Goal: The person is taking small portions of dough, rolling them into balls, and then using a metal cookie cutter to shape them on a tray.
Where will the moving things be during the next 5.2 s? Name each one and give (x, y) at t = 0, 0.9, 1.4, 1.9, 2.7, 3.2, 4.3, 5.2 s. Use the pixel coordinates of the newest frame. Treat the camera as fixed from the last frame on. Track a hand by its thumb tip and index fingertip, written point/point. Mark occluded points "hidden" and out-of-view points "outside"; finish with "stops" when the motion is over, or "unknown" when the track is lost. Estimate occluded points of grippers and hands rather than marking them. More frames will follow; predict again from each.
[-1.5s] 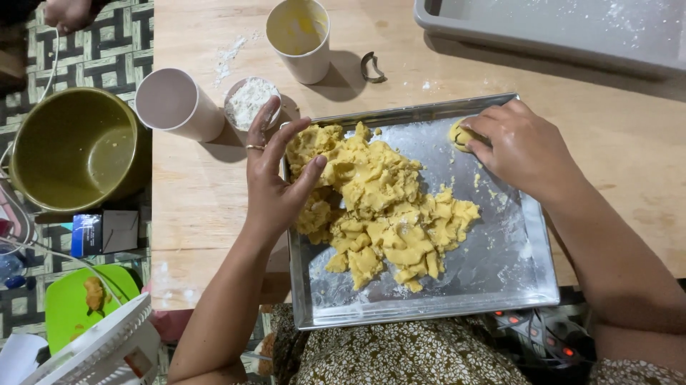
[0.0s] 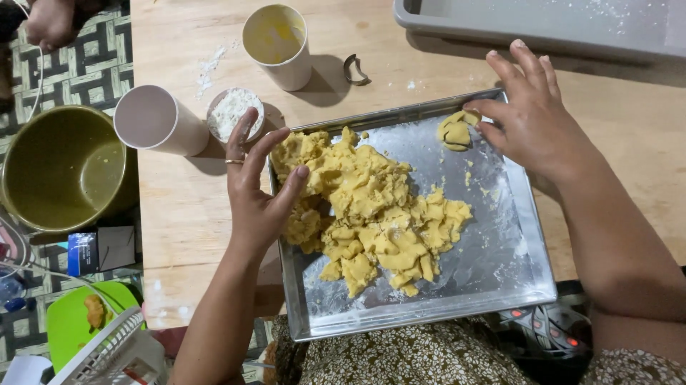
metal crescent cookie cutter: (456, 137) (456, 137) (456, 137) (456, 137) (456, 137) (456, 137) (449, 137) (422, 160)
small portion of yellow dough: (457, 133) (457, 133) (453, 135) (450, 140) (457, 134) (457, 134) (452, 137) (426, 159)
curved yellow dough scrap: (469, 117) (449, 115) (437, 117) (415, 127) (416, 145) (416, 145) (416, 145) hidden
left hand: (305, 164)/(289, 136) (305, 166)/(290, 136) (306, 166)/(291, 136) (306, 167)/(291, 136) (306, 166)/(292, 136) (306, 166)/(293, 137) (307, 166)/(294, 137) (426, 208)/(404, 142)
right hand: (482, 126)/(471, 109) (477, 120)/(470, 121) (460, 138)/(451, 126) (435, 166)/(427, 136) (456, 175)/(464, 165) (474, 166)/(488, 165) (455, 148)/(451, 124) (430, 179)/(417, 119)

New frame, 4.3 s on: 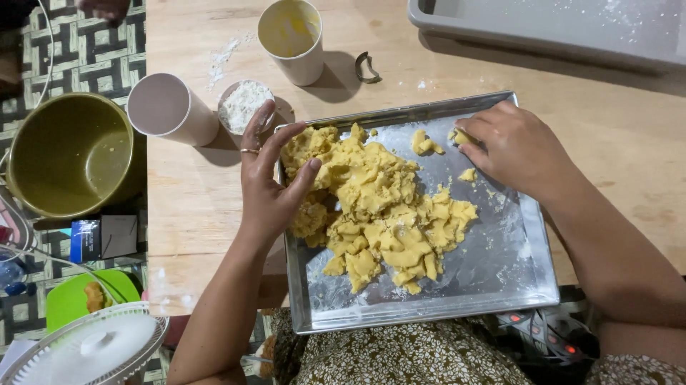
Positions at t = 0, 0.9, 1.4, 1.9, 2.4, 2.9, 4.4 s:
metal crescent cookie cutter: (458, 137) (432, 158) (423, 173) (424, 177) (421, 180) (424, 186) (423, 190)
small portion of yellow dough: (461, 137) (436, 156) (421, 173) (418, 176) (419, 181) hidden hidden
left hand: (317, 159)/(306, 130) (435, 204)/(417, 137) (428, 195)/(417, 155) (417, 194)/(413, 157) (425, 205)/(420, 161) (426, 200)/(429, 162) (426, 196)/(431, 166)
right hand: (463, 148)/(460, 125) (439, 177)/(429, 116) (420, 191)/(414, 133) (415, 192)/(410, 137) (432, 182)/(406, 144) (427, 186)/(409, 147) (429, 183)/(407, 152)

